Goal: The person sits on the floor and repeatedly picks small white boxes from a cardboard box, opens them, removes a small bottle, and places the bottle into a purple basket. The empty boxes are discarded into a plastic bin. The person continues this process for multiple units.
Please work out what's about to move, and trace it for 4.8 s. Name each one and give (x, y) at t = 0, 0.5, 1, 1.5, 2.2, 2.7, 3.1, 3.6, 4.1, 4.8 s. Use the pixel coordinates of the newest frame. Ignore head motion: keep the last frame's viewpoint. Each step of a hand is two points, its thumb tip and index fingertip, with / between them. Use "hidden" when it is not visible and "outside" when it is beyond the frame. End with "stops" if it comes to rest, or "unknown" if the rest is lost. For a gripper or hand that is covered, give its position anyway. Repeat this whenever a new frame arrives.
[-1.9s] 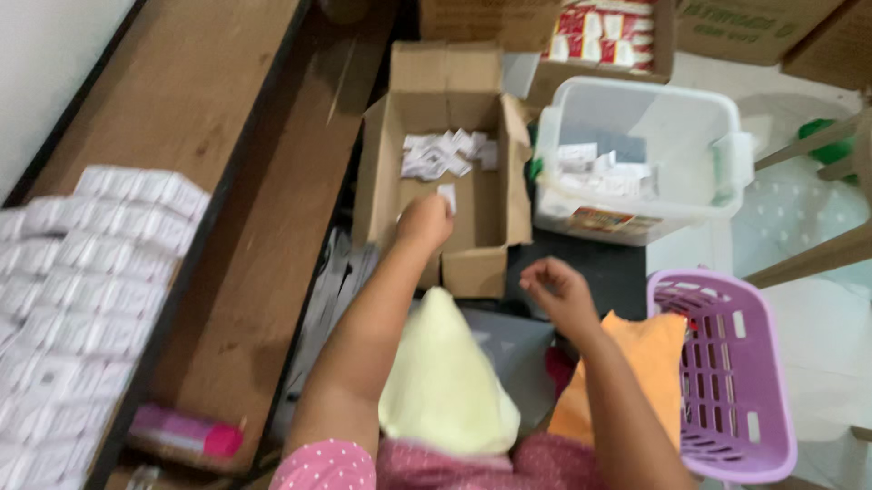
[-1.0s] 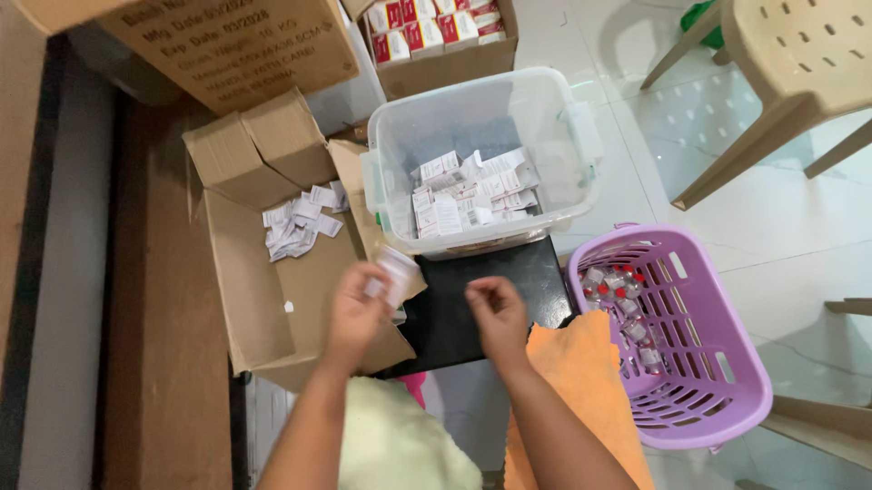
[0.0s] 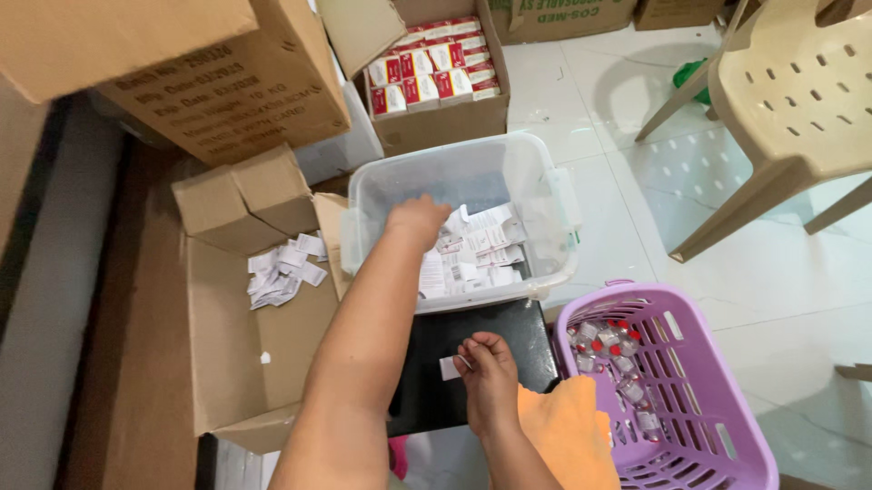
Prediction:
small white medicine carton: hidden (452, 211) (399, 380) (411, 354) (417, 374) (419, 368) (415, 364) (412, 363) (439, 365) (414, 365)
left hand: (430, 230)/(447, 210) (440, 214)/(446, 202) (381, 368)/(371, 349) (402, 372)/(391, 344) (404, 371)/(403, 343) (412, 374)/(392, 340) (399, 377)/(388, 341) (400, 376)/(397, 354) (400, 407)/(400, 348) (400, 355)/(407, 343)
right hand: (473, 341)/(477, 337) (474, 338)/(476, 333) (414, 388)/(411, 345) (397, 392)/(405, 336) (428, 340)/(429, 308) (422, 347)/(417, 338) (424, 347)/(415, 339) (411, 362)/(411, 355) (444, 331)/(446, 334) (422, 356)/(413, 334)

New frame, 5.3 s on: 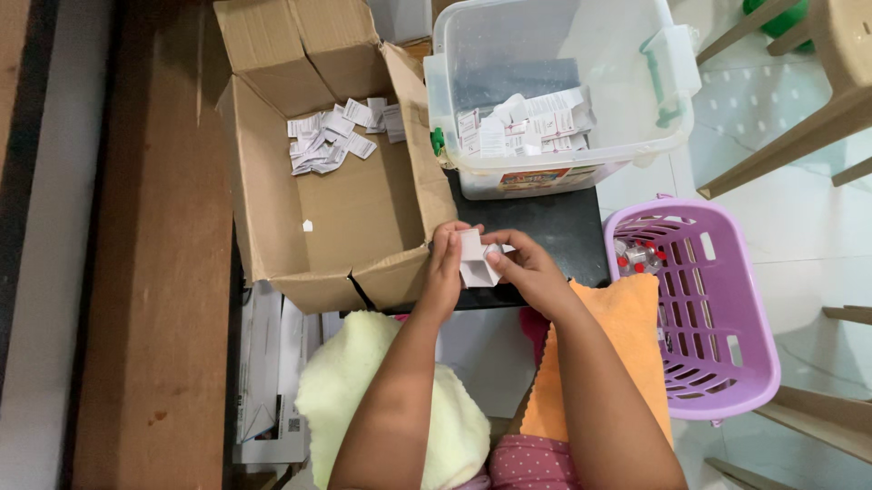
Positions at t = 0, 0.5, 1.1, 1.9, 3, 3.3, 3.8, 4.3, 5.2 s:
folded white paper leaflet: hidden hidden (505, 254) (529, 242) (565, 276) (551, 277) (557, 264) (530, 230) (484, 235)
small white medicine carton: (478, 260) (486, 240) (474, 234) (502, 212) stops
red-capped glass vial: hidden hidden hidden hidden hidden hidden (641, 292) (575, 255) (501, 231)
left hand: (451, 233)/(467, 225) (503, 272)/(490, 242) (483, 257)/(476, 222) (496, 247)/(485, 228) (554, 297)/(549, 262) (540, 296)/(534, 264) (542, 288)/(542, 250) (526, 272)/(513, 223) (501, 256)/(469, 220)
right hand: (493, 252)/(485, 240) (515, 229)/(496, 234) (511, 260)/(518, 222) (535, 244)/(542, 222) (610, 315)/(620, 302) (597, 303)/(613, 292) (639, 288)/(656, 285) (578, 255)/(599, 255) (516, 245)/(533, 196)

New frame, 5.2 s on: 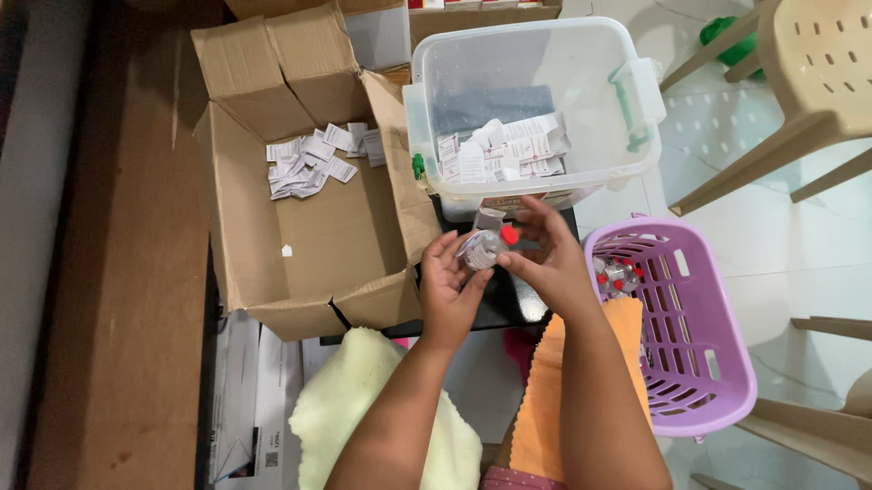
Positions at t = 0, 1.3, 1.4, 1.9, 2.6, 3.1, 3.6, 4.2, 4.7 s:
folded white paper leaflet: (471, 250) (502, 237) (537, 225) (494, 247) hidden hidden hidden hidden hidden
small white medicine carton: (489, 222) (489, 222) (489, 222) (485, 236) (489, 245) (489, 242) (491, 241) (484, 247) (480, 258)
red-capped glass vial: (488, 246) (514, 228) (552, 218) (503, 236) (497, 235) (497, 239) (500, 248) (488, 251) (492, 259)
left hand: (488, 272)/(456, 235) (504, 280)/(469, 242) (503, 277)/(480, 248) (493, 284)/(475, 238) (495, 291)/(477, 246) (494, 291)/(478, 243) (491, 304)/(478, 245) (489, 296)/(478, 245) (488, 287)/(469, 244)
right hand: (503, 260)/(520, 213) (508, 243)/(522, 227) (539, 229)/(557, 218) (494, 252)/(505, 225) (489, 248)/(503, 225) (486, 254)/(506, 231) (485, 269)/(501, 240) (485, 265)/(492, 240) (490, 266)/(494, 247)

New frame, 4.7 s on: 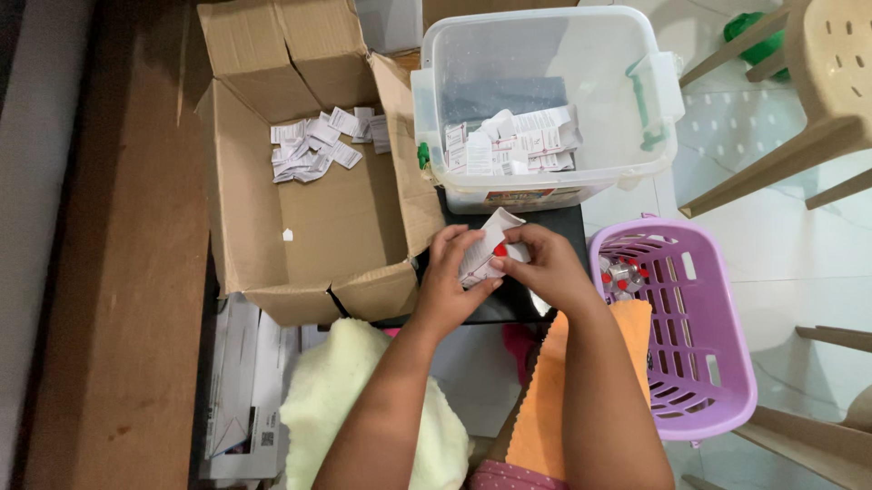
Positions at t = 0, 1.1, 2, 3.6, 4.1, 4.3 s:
left hand: (494, 281)/(476, 236) (496, 279)/(452, 217) (494, 267)/(479, 236) outside (540, 325)/(538, 319) (532, 317)/(528, 312)
right hand: (496, 260)/(501, 241) (495, 238)/(487, 232) (479, 247)/(483, 244) (489, 374)/(482, 347) (696, 367)/(697, 363) (677, 364)/(685, 361)

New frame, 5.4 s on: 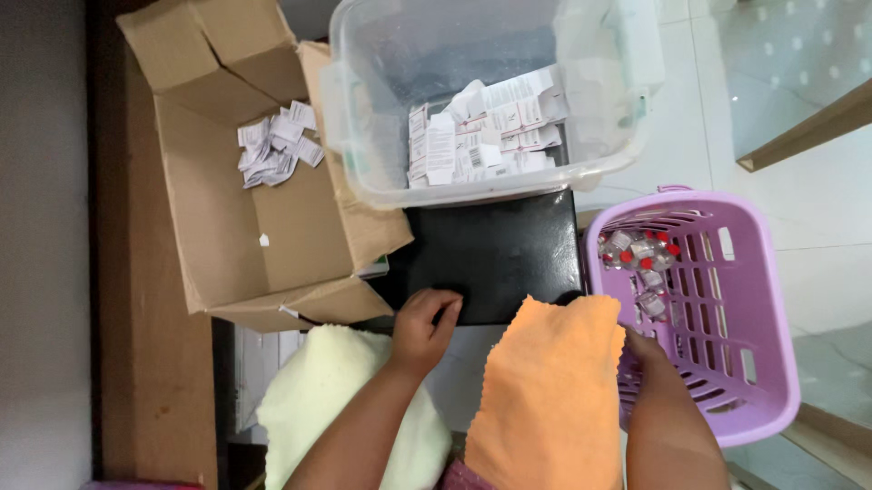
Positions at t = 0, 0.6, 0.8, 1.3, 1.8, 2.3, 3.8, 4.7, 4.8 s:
red-capped glass vial: hidden (533, 268) (461, 263) (455, 262) (414, 287) (397, 287) hidden hidden (348, 329)
small white medicine carton: hidden hidden hidden hidden hidden hidden (368, 288) (347, 286) (345, 286)
left hand: (456, 302)/(456, 297) (441, 309)/(441, 294) (449, 308)/(434, 265) (468, 313)/(435, 260) (449, 306)/(433, 264) (431, 287)/(426, 267) (326, 317)/(378, 232) (314, 294)/(349, 237) (309, 296)/(343, 239)
right hand: (612, 320)/(640, 333) (548, 256)/(555, 268) (461, 243)/(494, 266) (460, 242)/(494, 266) (427, 227)/(454, 194) (438, 152)/(441, 138) (403, 321)/(403, 280) (390, 326)/(371, 298) (388, 322)/(373, 312)

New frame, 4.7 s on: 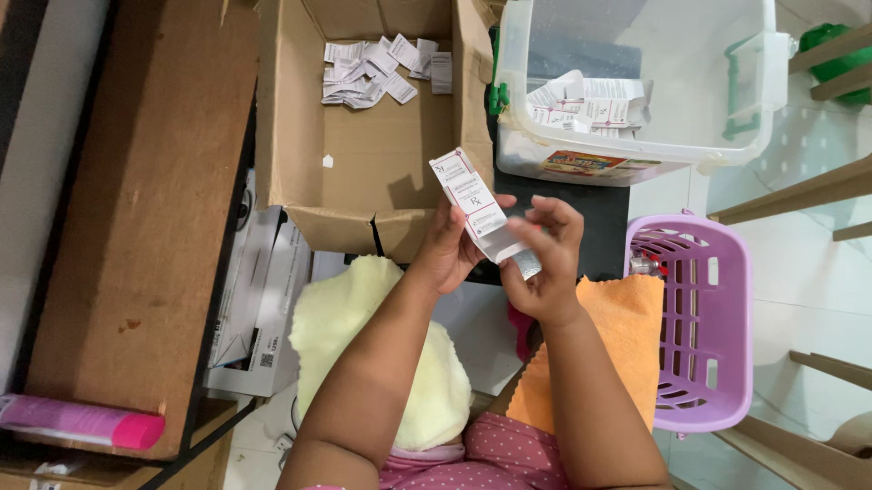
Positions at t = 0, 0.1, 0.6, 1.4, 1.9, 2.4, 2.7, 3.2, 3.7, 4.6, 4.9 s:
small white medicine carton: (478, 210) (477, 209) (480, 194) (478, 190) (478, 195) (482, 196) (482, 195) (516, 220) (527, 215) (583, 181) (566, 192)
left hand: (452, 207)/(476, 171) (448, 207)/(467, 171) (490, 242)/(443, 146) (480, 212)/(451, 151) (482, 224)/(458, 161) (487, 226)/(458, 160) (492, 230)/(459, 166) (533, 249)/(505, 207) (515, 237)/(502, 189) (527, 235)/(521, 195) (539, 258)/(538, 216)
right hand: (507, 257)/(513, 224) (511, 251)/(514, 236) (512, 252)/(522, 257) (496, 248)/(505, 235) (500, 250)/(503, 239) (497, 248)/(510, 241) (505, 245)/(508, 227) (513, 242)/(534, 191) (541, 229)/(534, 193) (588, 210)/(606, 179) (569, 201)/(579, 176)

